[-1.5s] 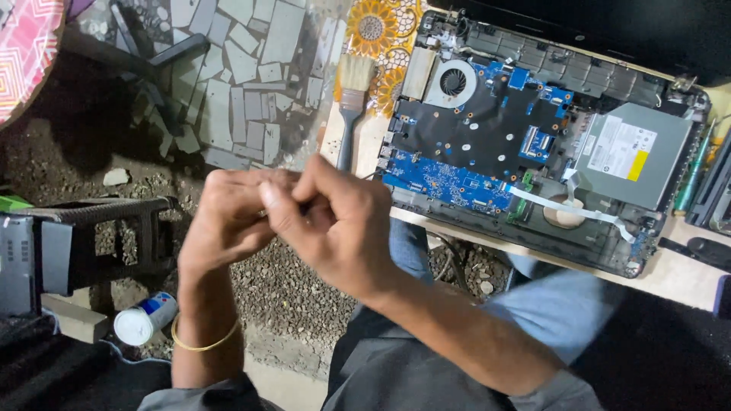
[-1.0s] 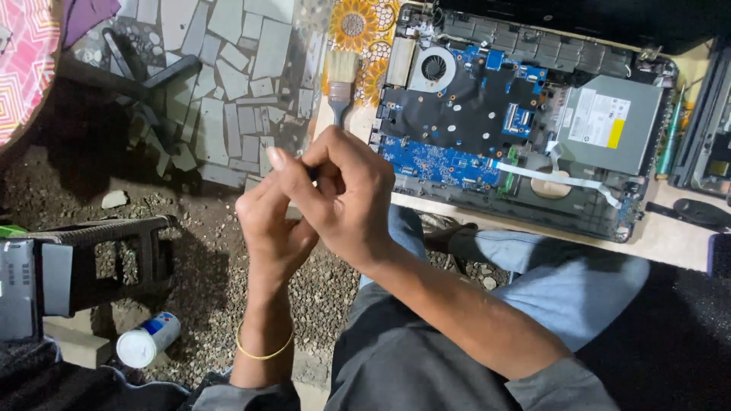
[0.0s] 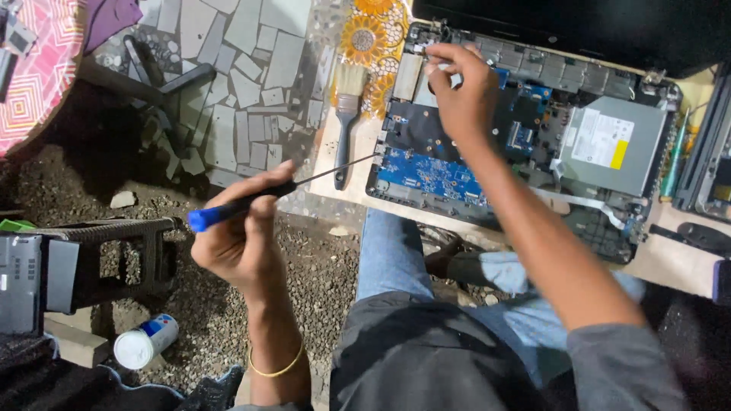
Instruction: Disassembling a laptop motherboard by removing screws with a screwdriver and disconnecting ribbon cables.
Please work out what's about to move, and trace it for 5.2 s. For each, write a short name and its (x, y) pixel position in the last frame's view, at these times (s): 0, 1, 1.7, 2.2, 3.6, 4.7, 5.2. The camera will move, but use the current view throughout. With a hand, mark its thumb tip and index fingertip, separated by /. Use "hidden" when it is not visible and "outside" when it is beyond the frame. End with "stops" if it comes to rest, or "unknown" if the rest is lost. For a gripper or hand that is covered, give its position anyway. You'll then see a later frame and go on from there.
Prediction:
black screwdriver with blue cap: (278, 191) (398, 219) (397, 227) (398, 226) (400, 227) hidden hidden
left hand: (270, 196)/(260, 182) (431, 211)/(427, 183) (432, 214)/(433, 189) (425, 217)/(439, 190) (424, 215)/(439, 189) outside outside
right hand: (430, 71)/(428, 50) (420, 73)/(407, 58) (636, 184)/(630, 179) (596, 209)/(606, 205) (601, 210)/(606, 208) (602, 218)/(608, 216) (606, 219)/(611, 216)

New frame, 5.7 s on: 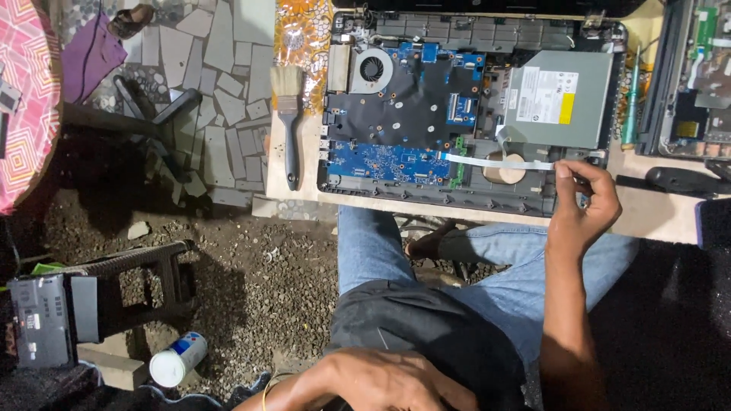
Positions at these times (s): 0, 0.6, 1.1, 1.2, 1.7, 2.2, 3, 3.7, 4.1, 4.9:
black screwdriver with blue cap: hidden (333, 272) (340, 260) (341, 258) (339, 257) (339, 256) (347, 293) (401, 308) (404, 304) (402, 297)
left hand: outside (365, 265)/(366, 248) (366, 245)/(361, 243) (367, 242)/(366, 238) (367, 246)/(359, 247) (364, 244)/(360, 239) (380, 279)/(364, 275) (400, 330)/(413, 311) (404, 320)/(416, 305) (401, 301)/(405, 294)
right hand: (559, 171)/(565, 168) (689, 192)/(698, 186) (651, 166)/(658, 158) (630, 183)/(640, 175) (598, 191)/(607, 185) (626, 194)/(637, 189) (599, 233)/(607, 221) (559, 226)/(554, 212) (554, 222)/(545, 211) (536, 229)/(530, 217)

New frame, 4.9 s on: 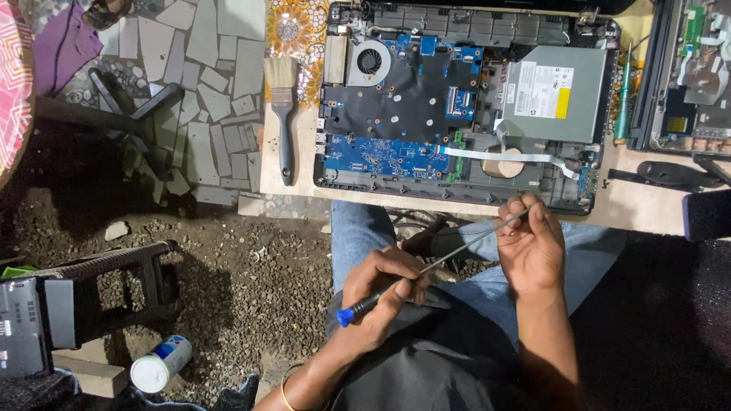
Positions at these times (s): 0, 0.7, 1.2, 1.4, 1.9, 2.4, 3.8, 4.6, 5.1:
black screwdriver with blue cap: (409, 281) (417, 285) (414, 288) (414, 287) (415, 283) (421, 276) (409, 100) (452, 78) (515, 79)
left hand: (409, 285)/(412, 278) (426, 302)/(428, 287) (423, 302)/(424, 290) (423, 302)/(426, 289) (424, 297)/(426, 284) (431, 289)/(427, 275) (440, 93)/(437, 89) (481, 79)/(470, 78) (496, 97)/(495, 90)
right hand: (535, 214)/(528, 203) (524, 194)/(508, 182) (528, 187)/(516, 182) (527, 187)/(514, 181) (520, 188)/(508, 182) (512, 188)/(504, 178) (439, 195)/(419, 194) (453, 220)/(434, 221) (530, 81)/(527, 29)

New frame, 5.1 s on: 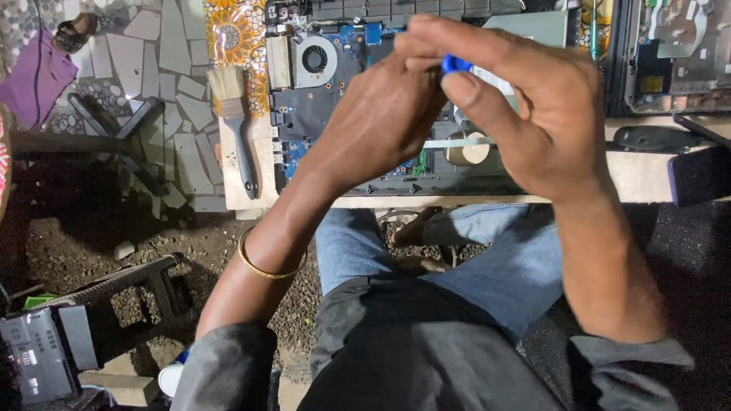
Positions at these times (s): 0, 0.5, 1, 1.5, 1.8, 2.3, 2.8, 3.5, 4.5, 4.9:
black screwdriver with blue cap: (441, 75) (453, 48) (421, 41) (435, 46) (437, 38) (435, 48) (425, 52) (424, 43) (423, 56) (424, 66)
left hand: (435, 92)/(432, 85) (459, 71)/(462, 41) (454, 70)/(423, 3) (443, 69)/(452, 39) (448, 58)/(429, 16) (458, 63)/(437, 36) (438, 88)/(431, 36) (453, 68)/(439, 40) (421, 79)/(426, 78) (421, 92)/(434, 79)
right hand: (444, 84)/(426, 26) (486, 15)/outside (433, 36)/(446, 4) (460, 45)/(451, 20) (425, 17)/outside (436, 19)/(450, 8) (426, 55)/(436, 32) (430, 34)/(460, 23) (440, 63)/(421, 32) (414, 90)/(412, 54)

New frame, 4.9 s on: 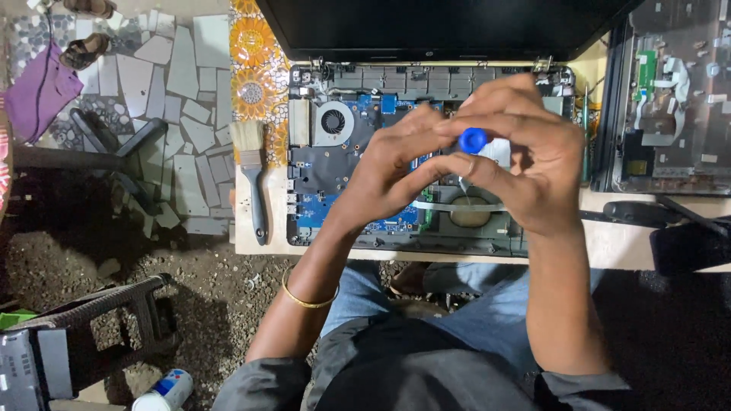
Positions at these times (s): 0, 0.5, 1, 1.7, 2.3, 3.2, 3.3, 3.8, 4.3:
black screwdriver with blue cap: (459, 144) (459, 138) (459, 135) (404, 141) (346, 141) (466, 142) (472, 153) (483, 138) (464, 140)
left hand: (454, 167)/(466, 154) (456, 164)/(454, 139) (459, 159)/(456, 136) (410, 160)/(418, 143) (369, 155)/(375, 125) (479, 159)/(484, 133) (475, 168)/(482, 160) (486, 155)/(481, 149) (465, 154)/(459, 157)
right hand: (448, 165)/(449, 133) (446, 153)/(477, 123) (445, 150)/(477, 122) (393, 156)/(405, 110) (344, 149)/(329, 106) (471, 142)/(511, 108) (480, 157)/(438, 147) (488, 142)/(476, 127) (478, 135)/(471, 120)

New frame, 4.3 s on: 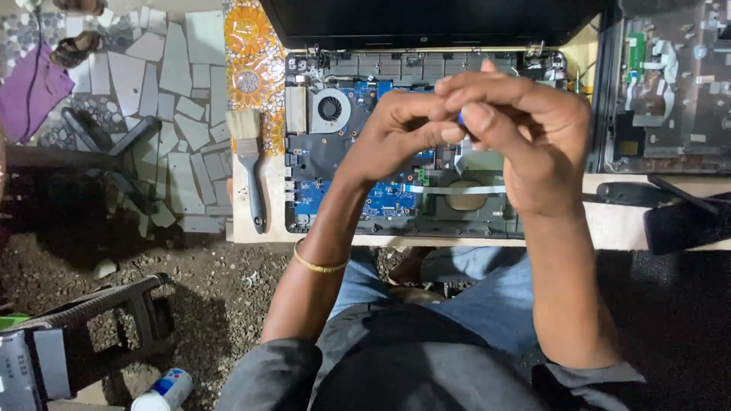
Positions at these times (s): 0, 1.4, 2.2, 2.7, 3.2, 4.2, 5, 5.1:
black screwdriver with blue cap: (457, 122) (280, 220) (272, 232) (275, 232) (306, 246) (307, 267) (350, 230) (340, 212)
left hand: (458, 137)/(452, 141) (259, 225)/(255, 221) (257, 239)/(251, 230) (255, 239)/(254, 230) (262, 252)/(275, 239) (277, 282)/(285, 263) (345, 245)/(343, 228) (332, 225)/(336, 207)
right hand: (470, 114)/(464, 100) (566, 204)/(570, 197) (588, 200)/(588, 192) (595, 199)/(612, 188) (491, 177)/(472, 186) (450, 188)/(445, 204) (437, 146)/(419, 158) (416, 145)/(394, 153)

